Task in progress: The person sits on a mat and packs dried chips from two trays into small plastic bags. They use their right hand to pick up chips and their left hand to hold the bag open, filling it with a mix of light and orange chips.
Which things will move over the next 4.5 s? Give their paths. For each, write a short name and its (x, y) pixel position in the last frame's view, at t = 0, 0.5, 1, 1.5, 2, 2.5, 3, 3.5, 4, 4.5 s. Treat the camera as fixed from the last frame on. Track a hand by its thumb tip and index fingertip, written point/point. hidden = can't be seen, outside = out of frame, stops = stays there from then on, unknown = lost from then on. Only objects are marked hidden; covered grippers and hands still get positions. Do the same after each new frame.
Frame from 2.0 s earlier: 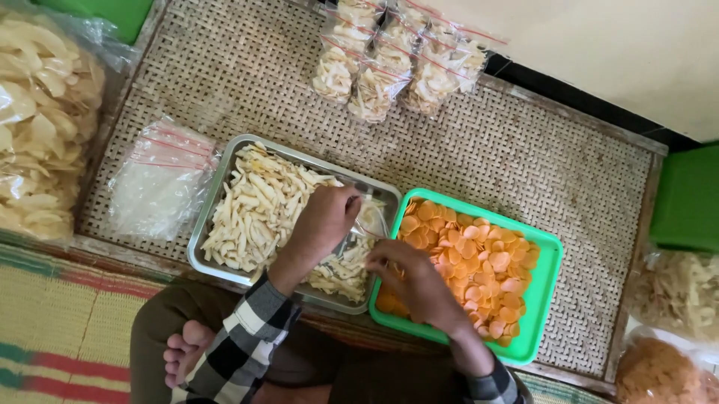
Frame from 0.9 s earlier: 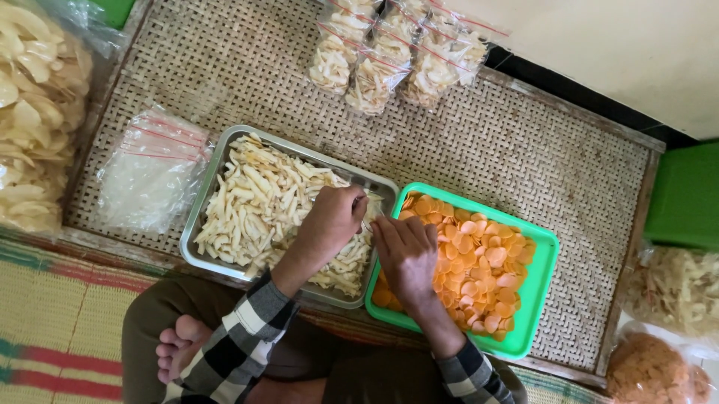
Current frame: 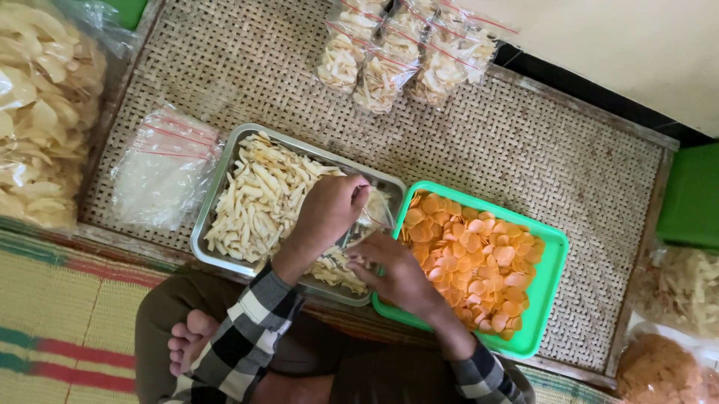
right hand: (351, 266)/(347, 254) (354, 250)/(354, 252) (394, 226)/(395, 221) (399, 215)/(396, 209) (354, 255)/(352, 249) (347, 264)/(346, 261) (387, 219)/(383, 213) (364, 272)/(360, 262) (342, 263)/(346, 262) (358, 272)/(355, 265)

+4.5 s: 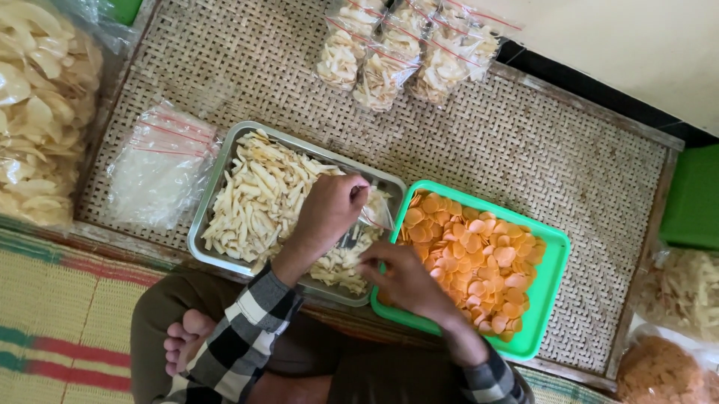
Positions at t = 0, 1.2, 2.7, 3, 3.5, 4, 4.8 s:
left hand: (370, 191)/(370, 192) (371, 201)/(366, 216) (366, 201)/(364, 208) (368, 202)/(367, 207) (368, 203)/(368, 208) (373, 199)/(373, 206) (371, 199)/(365, 209)
right hand: (359, 272)/(356, 266) (373, 224)/(382, 217) (387, 232)/(391, 227) (380, 224)/(386, 222) (390, 221)/(395, 223) (331, 279)/(329, 256) (351, 259)/(351, 254)

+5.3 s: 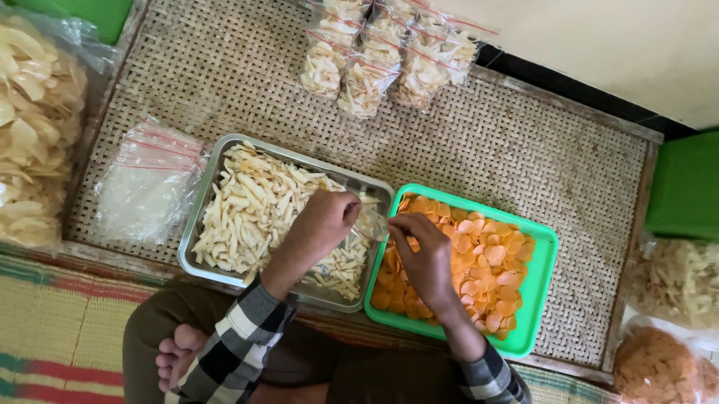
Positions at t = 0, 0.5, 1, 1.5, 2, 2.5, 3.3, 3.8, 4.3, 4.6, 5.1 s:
pale dried chip: hidden hidden hidden hidden hidden hidden hidden hidden (339, 260) (375, 244) (370, 224)
right hand: (388, 227)/(387, 223) (377, 231)/(376, 224) (374, 228)/(373, 230) (339, 268)/(345, 266) (331, 263)/(333, 262) (388, 231)/(389, 225) (343, 267)/(341, 253) (338, 264)/(336, 256) (338, 269)/(333, 252) (368, 257)/(369, 237) (367, 229)/(374, 219)

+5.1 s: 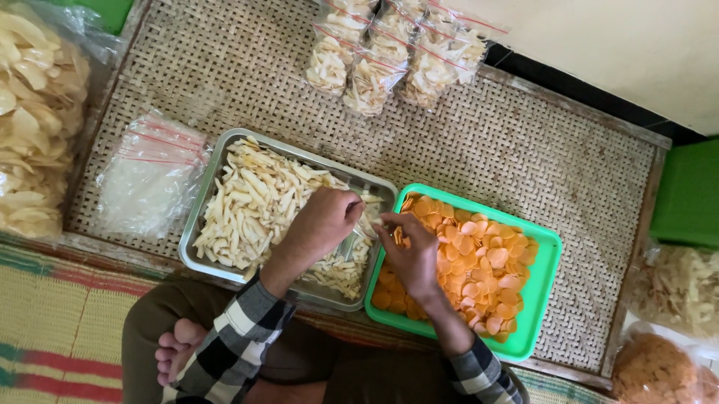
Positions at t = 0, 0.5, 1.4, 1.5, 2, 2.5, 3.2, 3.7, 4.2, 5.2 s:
left hand: (362, 207)/(356, 220) (363, 206)/(360, 218) (364, 205)/(364, 207) (363, 203)/(363, 208) (360, 206)/(358, 212) (363, 204)/(361, 211) (365, 205)/(364, 208) (362, 205)/(361, 210) (366, 209)/(367, 212) (367, 211)/(366, 216)
right hand: (373, 226)/(381, 216) (378, 227)/(374, 218) (336, 272)/(339, 267) (338, 273)/(342, 270) (376, 252)/(376, 246) (381, 242)/(377, 236) (339, 274)/(338, 269) (359, 271)/(356, 259) (374, 232)/(374, 224) (367, 238)/(376, 219)

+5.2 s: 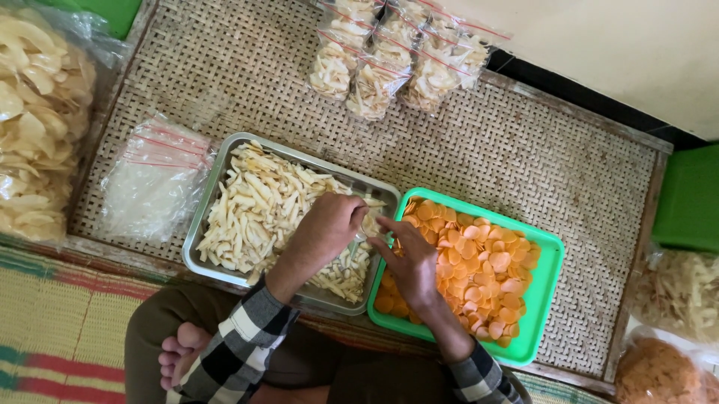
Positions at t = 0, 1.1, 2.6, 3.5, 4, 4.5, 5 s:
right hand: (368, 239)/(376, 221) (342, 264)/(338, 259) (384, 233)/(387, 229) (340, 283)/(335, 264) (342, 278)/(331, 270) (354, 275)/(351, 280) (377, 240)/(380, 238)

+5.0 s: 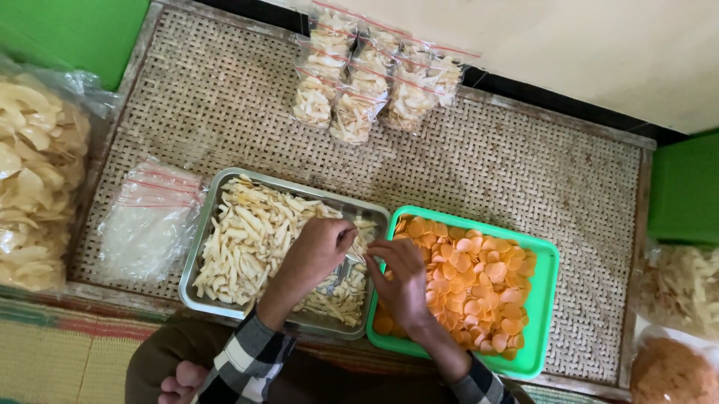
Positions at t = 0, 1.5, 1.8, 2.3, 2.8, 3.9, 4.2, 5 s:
right hand: (364, 256)/(367, 254) (337, 297)/(332, 278) (343, 292)/(338, 287) (345, 293)/(343, 290) (376, 262)/(374, 256) (377, 257)/(377, 253) (382, 253)/(379, 249) (350, 312)/(348, 308)

